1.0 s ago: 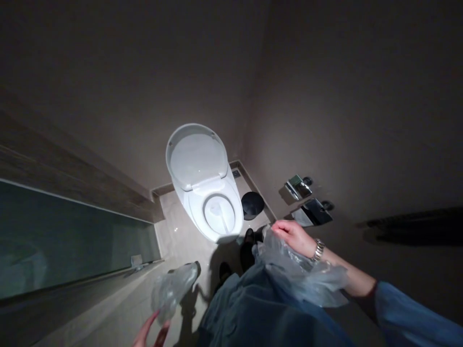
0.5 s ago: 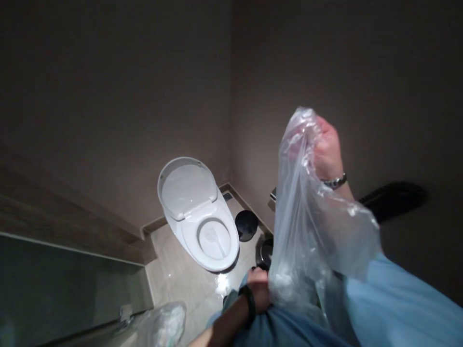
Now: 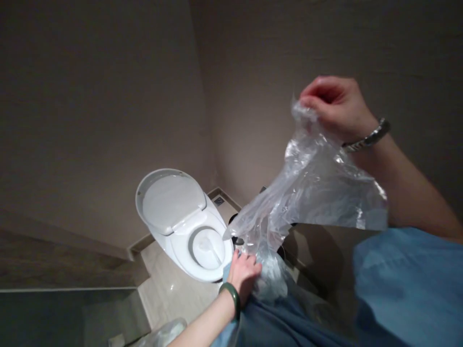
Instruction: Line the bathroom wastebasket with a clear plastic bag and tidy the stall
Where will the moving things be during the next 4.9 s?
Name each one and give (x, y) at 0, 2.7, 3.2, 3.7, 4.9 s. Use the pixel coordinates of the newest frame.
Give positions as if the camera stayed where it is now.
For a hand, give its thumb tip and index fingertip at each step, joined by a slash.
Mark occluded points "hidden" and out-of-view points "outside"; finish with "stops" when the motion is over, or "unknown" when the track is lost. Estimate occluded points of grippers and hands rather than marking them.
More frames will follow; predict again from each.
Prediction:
clear plastic bin liner: (307, 188) (312, 287) (296, 263) (221, 211) (208, 280)
left hand: (258, 268)/(258, 272) (268, 271)/(275, 264) unknown
right hand: (315, 91)/(300, 96) (299, 288)/(276, 276) (277, 239)/(270, 243) (257, 185)/(252, 189) (228, 228)/(238, 226)

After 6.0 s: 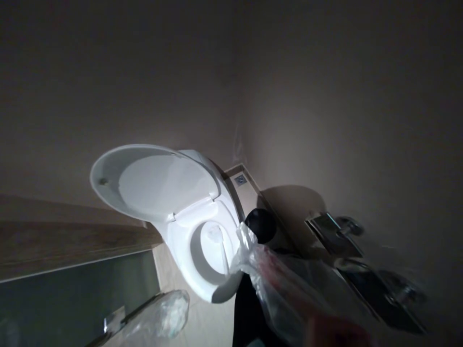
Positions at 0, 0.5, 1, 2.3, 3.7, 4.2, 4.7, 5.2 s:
clear plastic bin liner: (271, 280) (265, 222) (261, 221) (270, 242) (267, 237) (267, 235) stops
black inner wastebasket bucket: (260, 226) (260, 226) (260, 226) (269, 240) (267, 235) (267, 233) stops
metal-rimmed wastebasket shell: (291, 275) (291, 275) (291, 275) (291, 275) (293, 273) (279, 254) (265, 232) (257, 222)
left hand: (306, 278)/(304, 269) (247, 220)/(249, 219) (258, 232)/(254, 222) (267, 252)/(250, 246) (262, 254)/(255, 241) (257, 248)/(253, 242) (256, 261)/(254, 259) (265, 271)/(262, 271)

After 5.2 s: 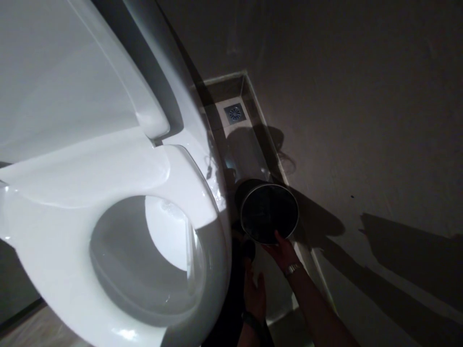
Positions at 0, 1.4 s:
left hand: (258, 274)/(250, 264) outside
right hand: (273, 231)/(274, 227) outside

